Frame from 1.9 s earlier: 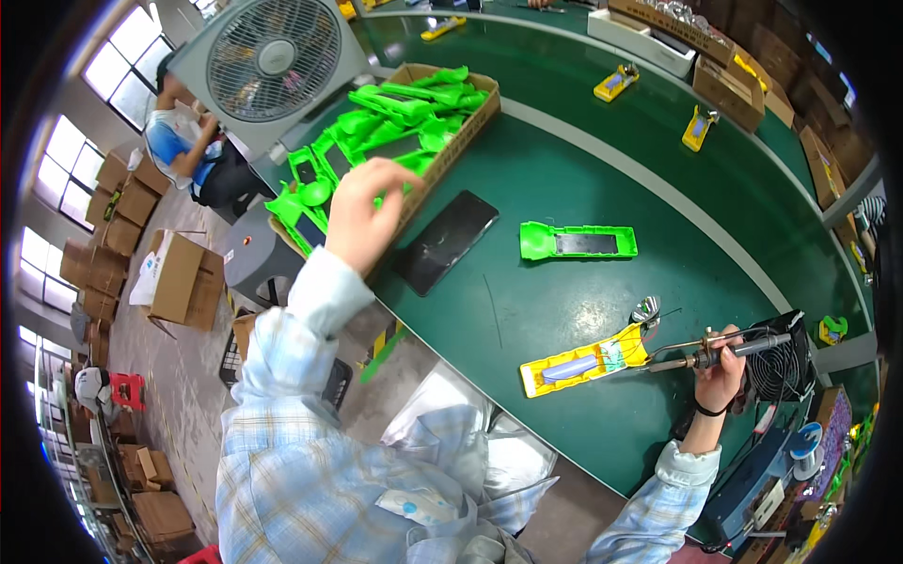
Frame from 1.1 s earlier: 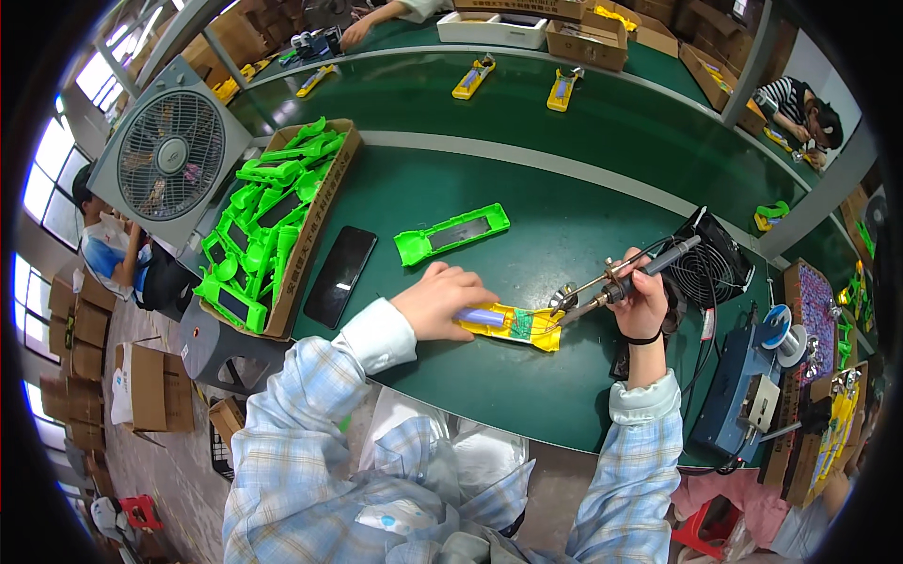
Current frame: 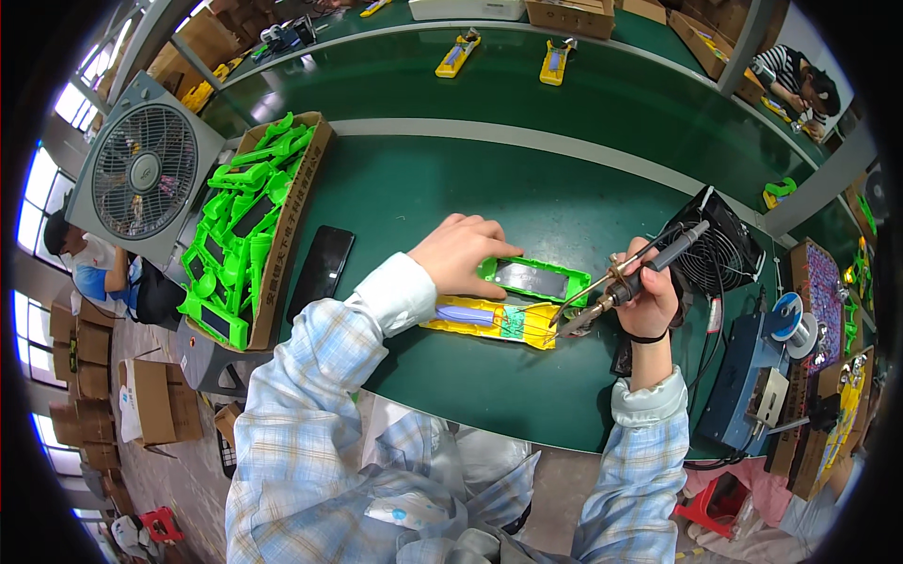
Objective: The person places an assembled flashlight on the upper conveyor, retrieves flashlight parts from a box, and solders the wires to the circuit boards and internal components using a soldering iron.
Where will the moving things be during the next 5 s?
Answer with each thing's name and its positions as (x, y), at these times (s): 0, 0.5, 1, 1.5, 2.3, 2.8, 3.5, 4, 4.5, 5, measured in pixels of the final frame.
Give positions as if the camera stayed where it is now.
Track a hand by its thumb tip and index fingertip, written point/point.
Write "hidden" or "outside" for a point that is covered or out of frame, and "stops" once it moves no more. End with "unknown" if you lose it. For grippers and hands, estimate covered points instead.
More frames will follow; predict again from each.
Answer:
green flashlight shell with solar panel: (531, 279) (554, 285) (527, 277) (493, 280) (491, 277) (491, 277) (491, 277) (491, 277) (459, 228) (444, 222)
soldering iron with solder feed tube: (626, 288) (628, 288) (629, 288) (627, 290) (631, 302) (631, 308) (632, 294) (636, 289) (636, 279) (634, 278)
left hand: (499, 287)/(514, 252) (537, 297)/(535, 290) (494, 285)/(511, 239) (453, 288)/(471, 260) (529, 325)/(530, 316) (501, 308)/(504, 303) (496, 292)/(499, 282) (481, 241)/(483, 230) (459, 187)/(459, 153) (406, 216)/(435, 189)
right hand: (650, 271)/(634, 269) (652, 272)/(633, 271) (650, 273)/(634, 275) (649, 276)/(631, 275) (657, 283)/(643, 285) (656, 287)/(649, 285) (654, 277)/(658, 275) (660, 275)/(650, 271) (658, 270)/(643, 262) (657, 268)/(641, 261)

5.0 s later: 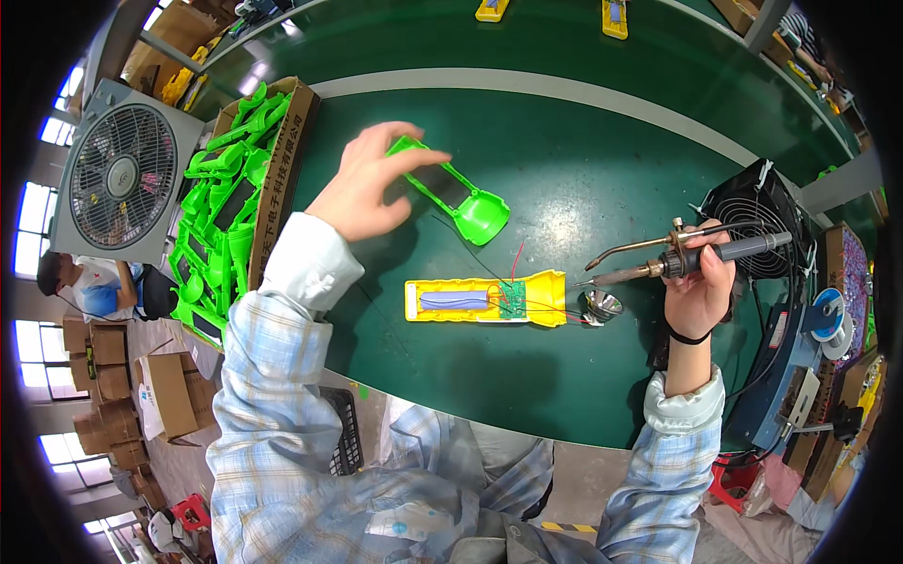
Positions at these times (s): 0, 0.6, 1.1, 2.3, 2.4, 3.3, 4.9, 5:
green flashlight shell with solar panel: (447, 190) (499, 242) (507, 238) (503, 259) (505, 260) (517, 275) (513, 286) (512, 286)
soldering iron with solder feed tube: (681, 262) (684, 268) (684, 274) (698, 285) (696, 285) (690, 286) (676, 282) (674, 282)
left hand: (399, 186)/(433, 150) (458, 269)/(483, 213) (494, 256)/(490, 245) (506, 290)/(511, 285) (510, 292)/(510, 289) (506, 308)/(505, 303) (507, 320)/(506, 317) (508, 320)/(506, 313)
right hand: (709, 254)/(689, 241) (713, 259)/(693, 249) (718, 260)/(698, 255) (724, 270)/(720, 258) (723, 269)/(719, 260) (717, 270)/(714, 257) (703, 266)/(699, 254) (700, 266)/(695, 254)

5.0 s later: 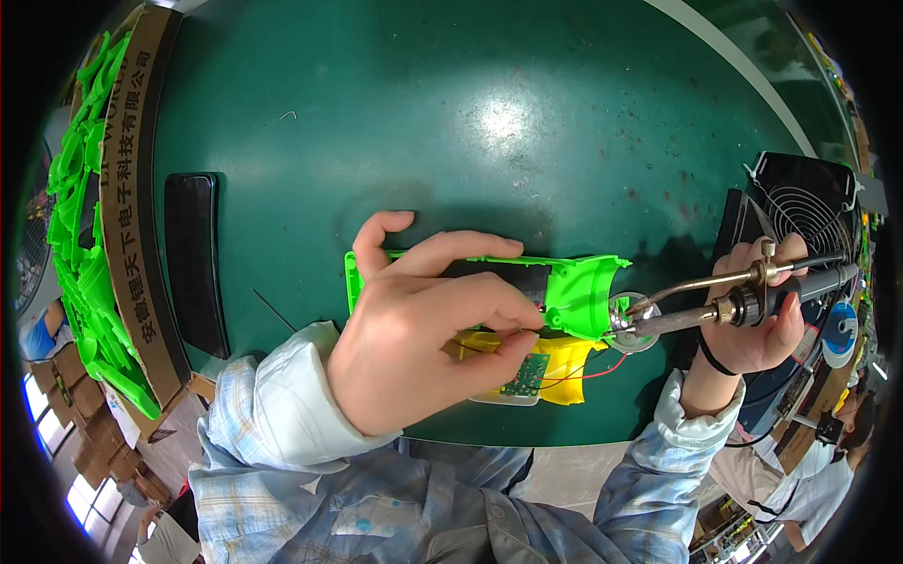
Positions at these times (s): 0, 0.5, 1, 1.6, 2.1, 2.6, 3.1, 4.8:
soldering iron with solder feed tube: (748, 306) (744, 306) (729, 307) (725, 308) (709, 305) (695, 293) (714, 292) (662, 268)
left hand: (505, 338)/(505, 336) (499, 340)/(498, 342) (487, 326)/(500, 315) (485, 323)/(493, 313) (486, 324)/(499, 315) stops
right hand: (792, 310)/(777, 273) (791, 310)/(774, 277) (778, 314)/(767, 274) (774, 317)/(758, 277) (753, 311)/(766, 274) (757, 310)/(743, 267) (770, 304)/(765, 252) (712, 270)/(718, 224)

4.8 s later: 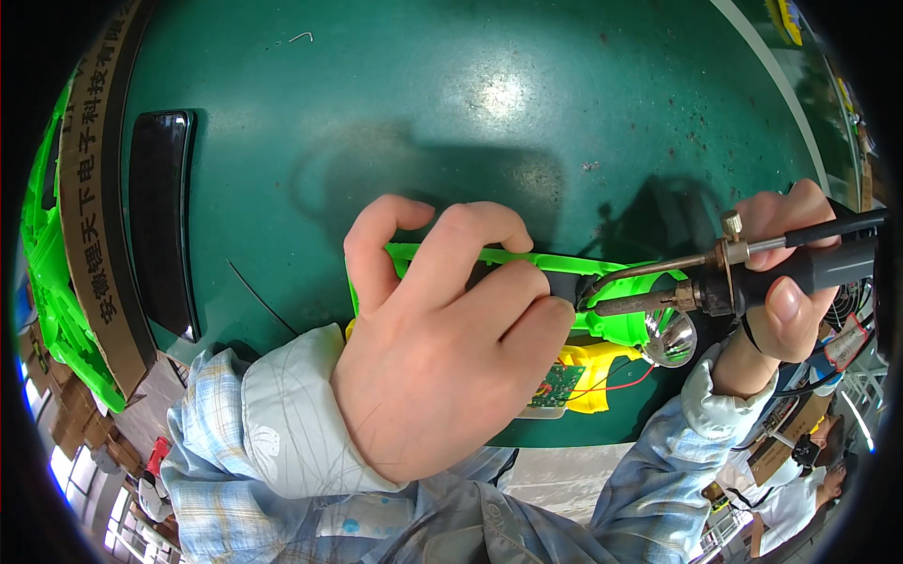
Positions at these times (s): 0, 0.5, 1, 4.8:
right hand: (776, 305)/(777, 255) (777, 316)/(778, 255) (782, 323)/(780, 260) (775, 333)/(774, 266)

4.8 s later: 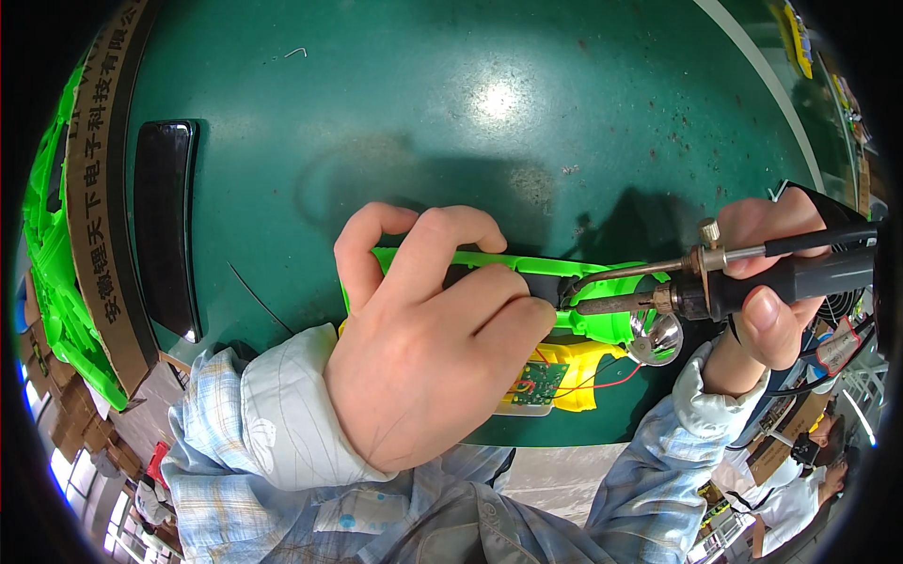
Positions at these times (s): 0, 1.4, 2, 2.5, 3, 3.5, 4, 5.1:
green flashlight shell with solar panel: hidden (535, 286) (505, 276) (470, 274) (521, 293) (525, 301) (520, 291) (489, 287)
soldering iron with solder feed tube: (701, 293) (702, 299) (759, 246) (729, 195) (731, 306) (707, 320) (720, 318) (746, 295)
right hand: (756, 327)/(755, 261) (756, 324)/(763, 263) (710, 290)/(713, 262) (690, 288)/(686, 264) (773, 330)/(763, 270) (759, 347)/(746, 281) (761, 352)/(760, 290) (790, 324)/(775, 279)

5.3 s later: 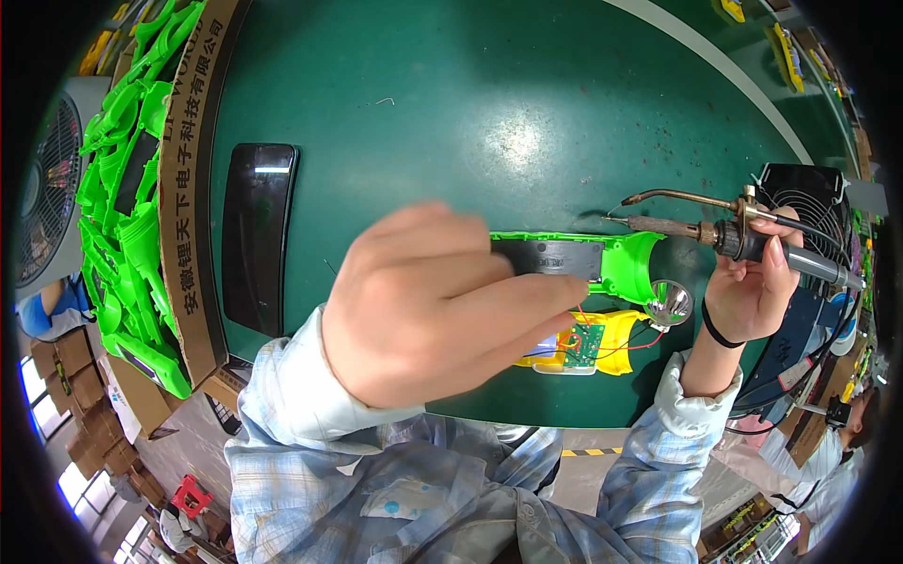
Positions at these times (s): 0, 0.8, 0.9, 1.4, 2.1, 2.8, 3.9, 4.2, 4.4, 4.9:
soldering iron with solder feed tube: (736, 240) (733, 250) (730, 251) (684, 215) (675, 193) (629, 247) (618, 243) (613, 246) (614, 246) (606, 249)
left hand: (520, 321)/(537, 293) (538, 337)/(532, 325) (526, 353)/(525, 340) (490, 344)/(480, 335) (480, 311)/(473, 299) (465, 312)/(455, 305) (461, 307)/(458, 299) (459, 305)/(456, 298) (454, 308)/(452, 301) (456, 312)/(455, 303)
right hand: (773, 250)/(757, 222) (771, 255)/(750, 229) (770, 257)/(746, 231) (743, 224)/(712, 179) (741, 197)/(701, 158) (674, 256)/(683, 211) (659, 261)/(661, 217) (647, 268)/(648, 213) (646, 265)/(650, 212) (635, 273)/(639, 220)

